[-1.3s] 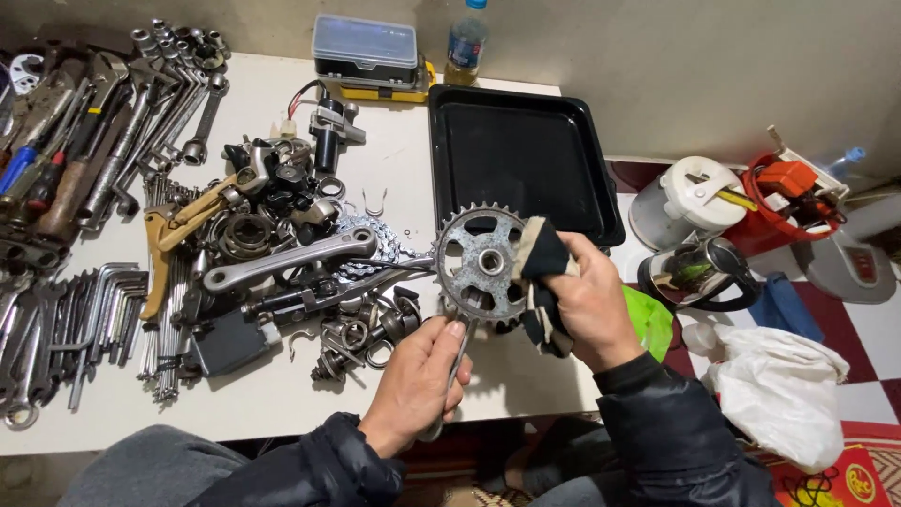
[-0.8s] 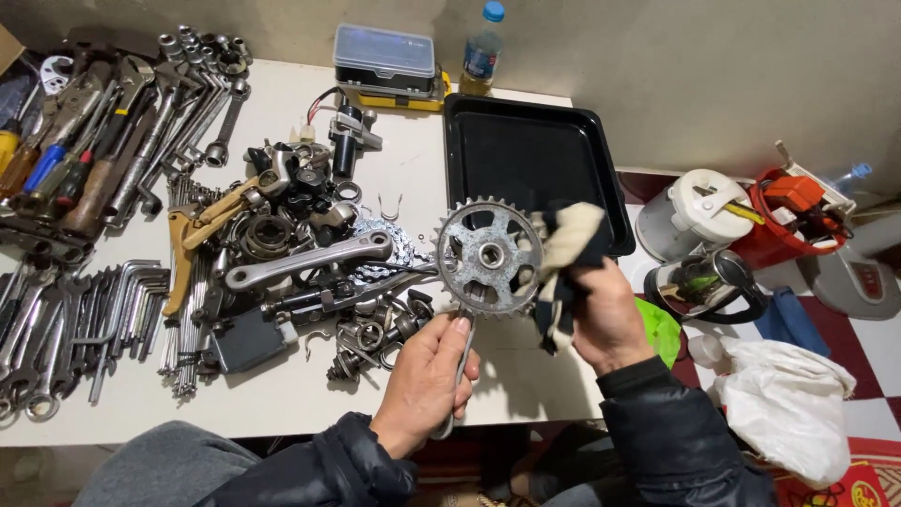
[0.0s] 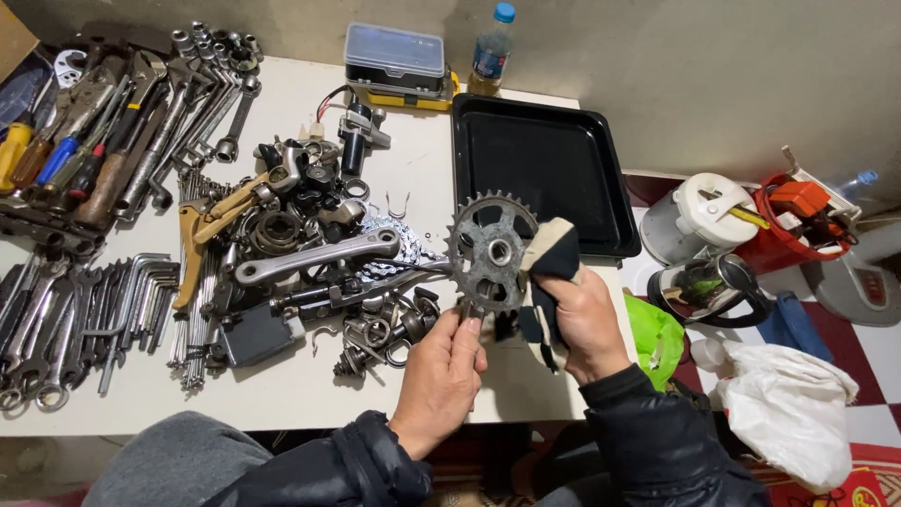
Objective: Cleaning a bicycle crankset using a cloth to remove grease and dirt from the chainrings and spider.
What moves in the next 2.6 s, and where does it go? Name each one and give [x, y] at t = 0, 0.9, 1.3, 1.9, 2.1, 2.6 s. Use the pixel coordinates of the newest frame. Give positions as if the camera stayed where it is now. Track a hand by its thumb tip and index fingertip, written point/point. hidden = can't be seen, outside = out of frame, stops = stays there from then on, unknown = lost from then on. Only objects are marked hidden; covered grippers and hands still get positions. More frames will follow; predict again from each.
metal bicycle crankset: [493, 262] [496, 251] [496, 251] [488, 248] [481, 244] [489, 245]
black and cream cloth: [546, 283] [536, 301] [538, 298] [537, 300] [547, 297] [527, 310]
left hand: [475, 323]/[481, 347] [475, 314]/[480, 337] [476, 312]/[474, 341] [468, 312]/[477, 333] [466, 306]/[480, 321] [467, 310]/[481, 329]
right hand: [536, 272]/[534, 275] [524, 280]/[523, 264] [530, 274]/[531, 284] [535, 273]/[523, 270] [554, 266]/[539, 273] [512, 291]/[509, 288]

